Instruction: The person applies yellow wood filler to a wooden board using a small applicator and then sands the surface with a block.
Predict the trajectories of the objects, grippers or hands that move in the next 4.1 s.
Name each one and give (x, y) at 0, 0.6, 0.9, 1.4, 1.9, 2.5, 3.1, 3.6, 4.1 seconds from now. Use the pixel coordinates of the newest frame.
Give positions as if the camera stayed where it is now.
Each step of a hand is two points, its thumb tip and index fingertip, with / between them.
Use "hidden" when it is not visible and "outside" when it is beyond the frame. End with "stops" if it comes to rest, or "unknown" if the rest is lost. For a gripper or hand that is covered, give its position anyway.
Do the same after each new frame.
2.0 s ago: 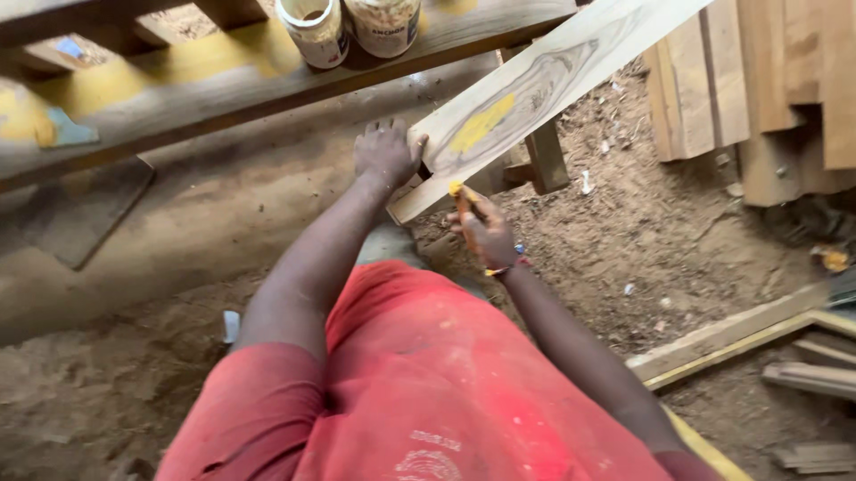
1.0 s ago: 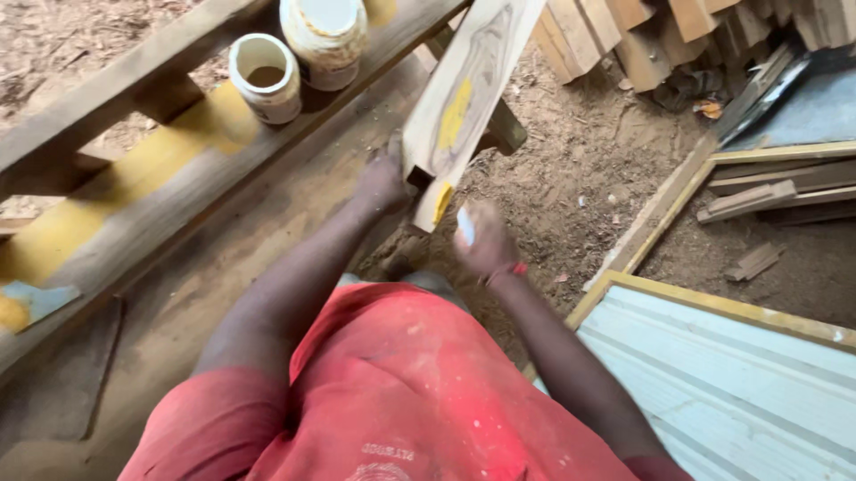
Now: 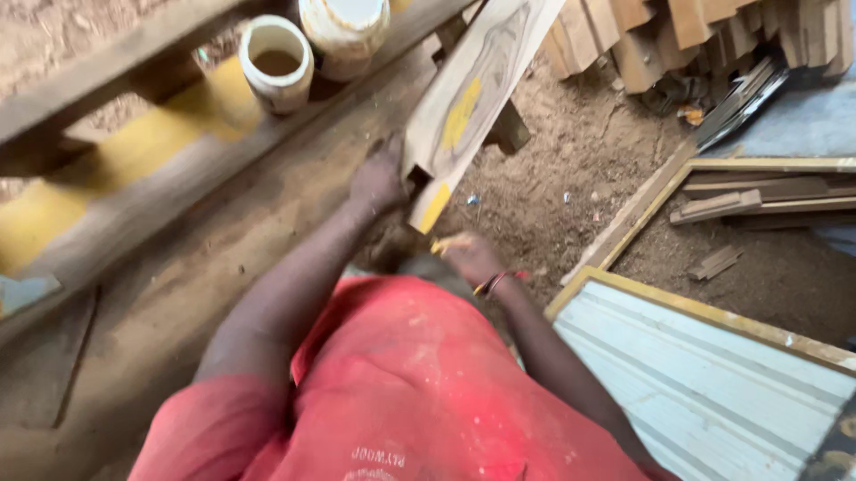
pale wooden board with notched ends: (502, 40) (522, 29) (489, 41) (465, 53) (460, 67) (454, 71) (454, 69) (462, 75) (470, 64)
small orange and white filler applicator: (441, 249) (538, 199) (510, 117) (461, 111) (464, 99) (476, 92) (463, 87) (466, 140) (470, 122)
left hand: (408, 183)/(395, 129) (396, 164)/(358, 120) (377, 131)/(319, 108) (377, 108)/(359, 109) (421, 74)/(402, 76) (431, 74)/(411, 81) (413, 86)/(404, 82) (427, 88)/(416, 84) (428, 85)/(418, 82)
right hand: (445, 246)/(441, 244) (542, 188)/(528, 176) (520, 108)/(498, 98) (463, 130)/(457, 98) (462, 108)/(462, 95) (479, 107)/(468, 91) (462, 92)/(468, 87) (469, 142)/(473, 139) (468, 124)/(478, 126)

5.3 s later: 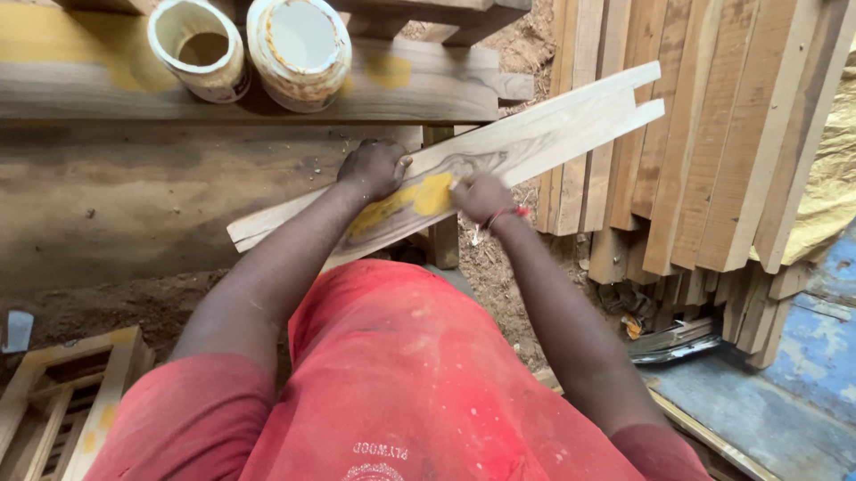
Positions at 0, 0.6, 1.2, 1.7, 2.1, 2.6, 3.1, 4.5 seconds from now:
small orange and white filler applicator: (456, 186) (427, 237) (411, 231) (429, 204) (409, 243) (478, 179) (473, 167) (467, 157)
right hand: (450, 188)/(457, 198) (426, 247)/(425, 223) (406, 234)/(416, 237) (432, 202)/(436, 197) (417, 227)/(419, 240) (482, 191)/(486, 165) (471, 163)/(477, 162) (463, 160)/(463, 160)

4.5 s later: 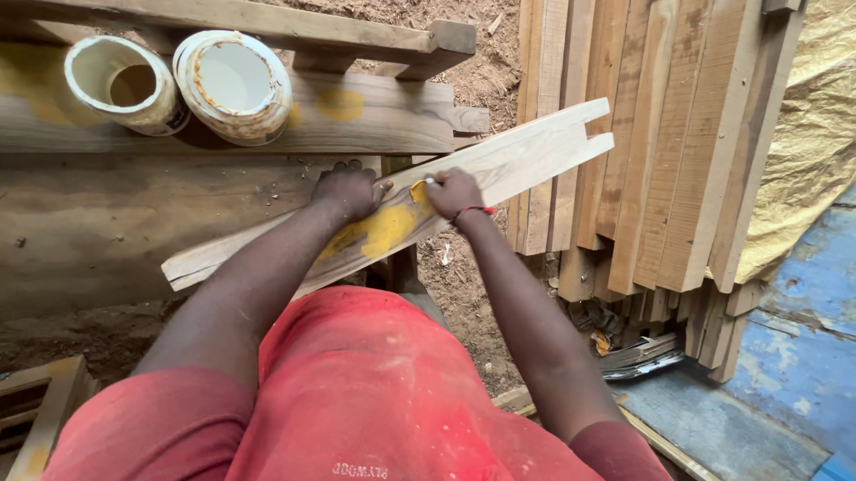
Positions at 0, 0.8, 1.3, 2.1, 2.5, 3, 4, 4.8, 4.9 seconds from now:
pale wooden board with notched ends: (404, 208) (413, 209) (404, 203) (412, 194) (410, 200) (422, 201) (418, 200) (431, 191) (425, 195)
small orange and white filler applicator: (429, 183) (424, 227) (413, 213) (416, 223) (406, 235) (455, 310) (473, 256) (470, 177) (464, 185)
left hand: (388, 186)/(372, 181) (389, 186)/(372, 184) (389, 185)/(375, 181) (388, 209)/(384, 164) (394, 217)/(392, 163) (401, 253)/(400, 158) (383, 266)/(402, 187) (426, 232)/(423, 143) (425, 234)/(422, 145)
right hand: (426, 186)/(427, 186) (427, 233)/(424, 225) (415, 220)/(418, 204) (410, 223)/(420, 226) (404, 233)/(413, 244) (455, 309)/(455, 305) (478, 251)/(467, 231) (472, 188)/(472, 166) (466, 199)/(466, 175)

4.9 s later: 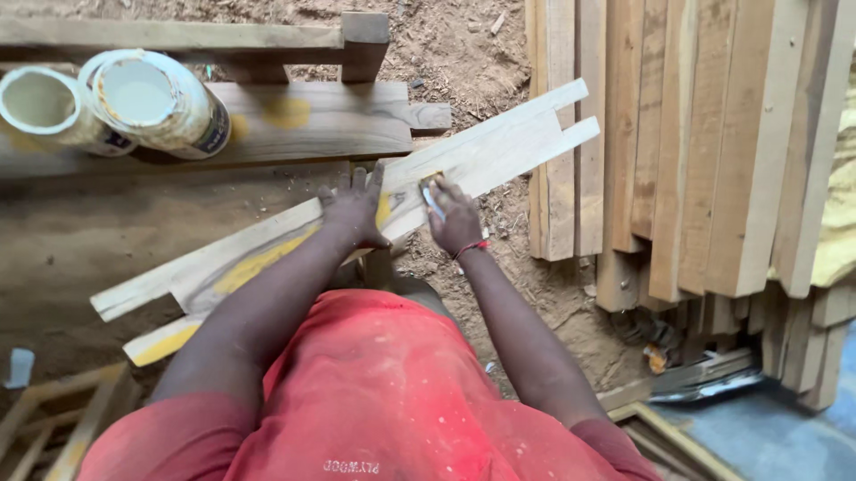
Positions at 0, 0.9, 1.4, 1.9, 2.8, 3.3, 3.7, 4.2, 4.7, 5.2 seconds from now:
pale wooden board with notched ends: (384, 210) (365, 212) (367, 217) (373, 225) (368, 226) (373, 225) (378, 216) (387, 218) (384, 213) (382, 222)
small orange and white filler applicator: (432, 196) (462, 178) (417, 206) (405, 201) (454, 189) (422, 198) (439, 182) (480, 178) (522, 159) (545, 148)
left hand: (387, 251)/(377, 159) (372, 251)/(374, 159) (366, 249)/(374, 165) (363, 227)/(375, 169) (376, 169)/(360, 174) (364, 175)/(358, 185) (367, 170)/(360, 182) (370, 169)/(359, 184) stops
right hand: (434, 211)/(434, 186) (444, 183)/(457, 184) (412, 218)/(415, 192) (398, 199)/(411, 204) (467, 179)/(451, 177) (420, 198)/(417, 179) (441, 192)/(433, 173) (481, 179)/(474, 160) (522, 160)/(514, 141) (543, 148)/(546, 148)

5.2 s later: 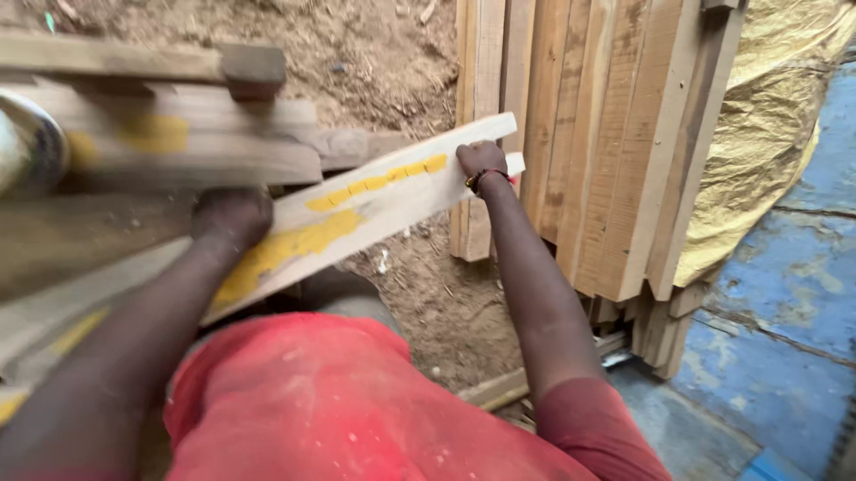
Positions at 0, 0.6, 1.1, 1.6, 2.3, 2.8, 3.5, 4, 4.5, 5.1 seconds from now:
pale wooden board with notched ends: (288, 240) (309, 223) (287, 239) (292, 229) (293, 229) (285, 226) (292, 222) (300, 224) (296, 220) (272, 207)
small orange and white filler applicator: (463, 155) (402, 161) (324, 209) (470, 149) (467, 156) (486, 136) (465, 151) (485, 134) (428, 159) (459, 192)
left hand: (265, 187)/(253, 200) (282, 175)/(278, 190) (282, 176)/(278, 189) (269, 185)/(248, 200) (263, 179)/(243, 196) (255, 179)/(238, 201) (267, 174)/(246, 182) (271, 176)/(254, 191) (273, 176)/(257, 191) (246, 165)/(235, 171)
right hand: (461, 156)/(465, 155) (397, 155)/(398, 167) (324, 209)/(328, 206) (460, 167)/(464, 139) (466, 163)/(460, 142) (484, 145)/(479, 127) (466, 150)/(468, 136) (487, 119)/(488, 129) (420, 159)/(430, 162) (467, 184)/(451, 170)

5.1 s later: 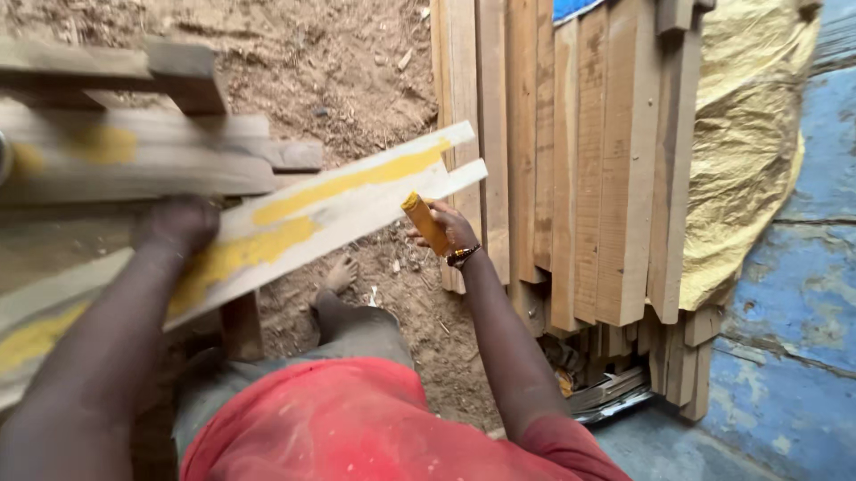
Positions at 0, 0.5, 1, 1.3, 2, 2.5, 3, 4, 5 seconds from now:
pale wooden board with notched ends: (241, 247) (214, 246) (215, 262) (218, 267) (214, 273) (210, 273) (215, 279) (217, 267) (199, 268)
small orange and white filler applicator: (427, 224) (395, 162) (421, 163) (431, 166) (460, 130) (415, 169) (442, 152) (441, 146) (476, 166)
left hand: (214, 205)/(205, 213) (186, 193)/(173, 204) (184, 215)/(174, 224) (188, 222)/(175, 227) (184, 227)/(172, 243) (185, 227)/(172, 243) (186, 229)/(169, 244) (189, 220)/(177, 228) (197, 208)/(197, 216)
right hand: (433, 216)/(418, 204) (397, 167)/(398, 170) (419, 159)/(408, 148) (445, 164)/(420, 152) (473, 139)/(451, 122) (421, 174)/(411, 171) (445, 158)/(441, 159) (445, 162)/(441, 162) (465, 160)/(466, 157)

